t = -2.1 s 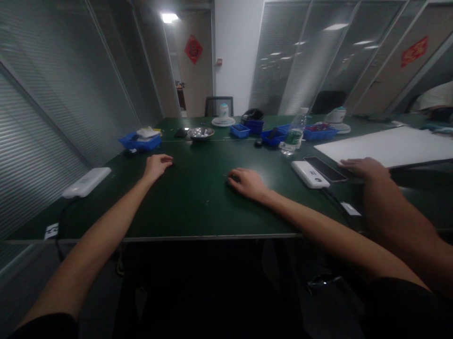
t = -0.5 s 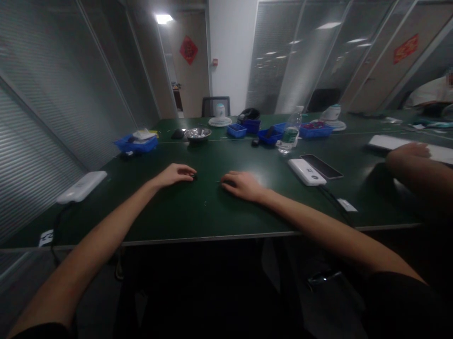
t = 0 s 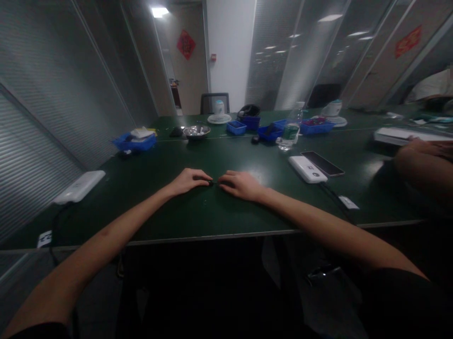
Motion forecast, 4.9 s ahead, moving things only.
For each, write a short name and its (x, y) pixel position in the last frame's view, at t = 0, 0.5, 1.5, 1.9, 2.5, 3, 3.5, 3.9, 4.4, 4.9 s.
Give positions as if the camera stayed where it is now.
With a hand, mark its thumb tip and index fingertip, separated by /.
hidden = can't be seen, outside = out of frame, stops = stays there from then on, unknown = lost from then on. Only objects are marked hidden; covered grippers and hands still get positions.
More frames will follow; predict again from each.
small black object: (210, 183) (213, 183) (155, 166) (153, 165) (152, 166) (156, 167) (208, 181) (211, 183) (214, 183) (170, 166)
left hand: (208, 184)/(213, 180) (211, 186)/(217, 182) (157, 167)/(158, 165) (152, 166)/(152, 164) (151, 165)/(151, 164) (158, 166)/(157, 164) (206, 183)/(210, 180) (209, 184)/(214, 183) (211, 185)/(217, 182) (171, 167)/(173, 166)

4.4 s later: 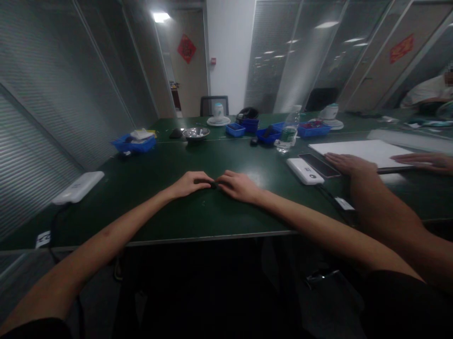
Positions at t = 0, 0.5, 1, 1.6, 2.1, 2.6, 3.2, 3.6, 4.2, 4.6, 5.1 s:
small black object: (212, 185) (169, 167) (147, 167) (196, 176) (208, 183) (210, 185) (204, 180) (157, 166) (171, 168) (209, 183) (211, 185)
left hand: (210, 187)/(216, 183) (170, 169)/(172, 168) (149, 167)/(148, 165) (193, 177)/(198, 175) (206, 184)/(211, 183) (207, 185)/(212, 184) (202, 179)/(205, 179) (159, 168)/(159, 166) (172, 170)/(173, 167) (207, 185)/(212, 183) (208, 186)/(214, 184)

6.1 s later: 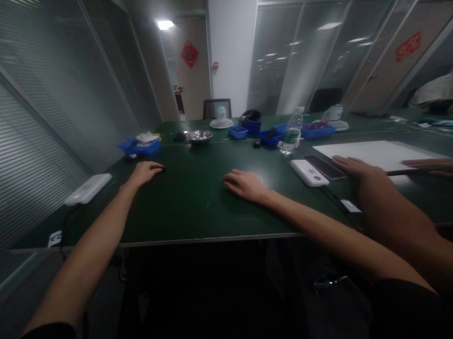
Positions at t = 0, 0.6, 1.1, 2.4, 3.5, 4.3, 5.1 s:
small black object: (163, 169) (195, 179) (212, 187) (162, 169) (201, 179) (215, 187) (178, 174)
left hand: (162, 170)/(164, 168) (193, 180)/(195, 177) (210, 189)/(213, 186) (163, 169)/(163, 168) (198, 180)/(201, 177) (212, 189)/(218, 185) (177, 174)/(179, 173)

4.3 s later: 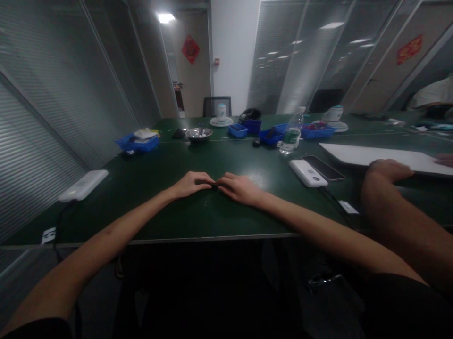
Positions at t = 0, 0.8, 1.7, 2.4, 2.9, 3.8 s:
small black object: (214, 186) (177, 171) (152, 166) (204, 180) (212, 184) (215, 184)
left hand: (211, 188)/(217, 184) (175, 171)/(177, 171) (153, 166)/(154, 164) (200, 180)/(205, 177) (209, 185)/(214, 183) (211, 185)/(220, 181)

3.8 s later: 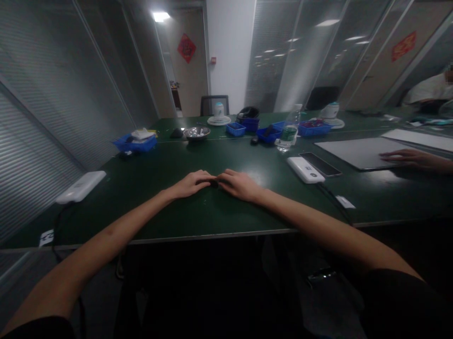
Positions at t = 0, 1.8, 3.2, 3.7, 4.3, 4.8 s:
small black object: (214, 183) (154, 167) (156, 168) (155, 169) (205, 181) (210, 184)

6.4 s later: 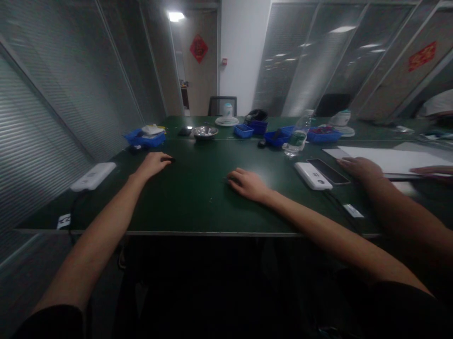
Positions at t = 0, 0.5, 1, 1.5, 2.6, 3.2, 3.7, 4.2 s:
left hand: (170, 163)/(174, 159) (168, 164)/(173, 161) (167, 164)/(171, 161) (167, 164)/(170, 160) (164, 162)/(167, 158) (164, 159)/(167, 157) (169, 161)/(169, 160) (181, 164)/(185, 163)

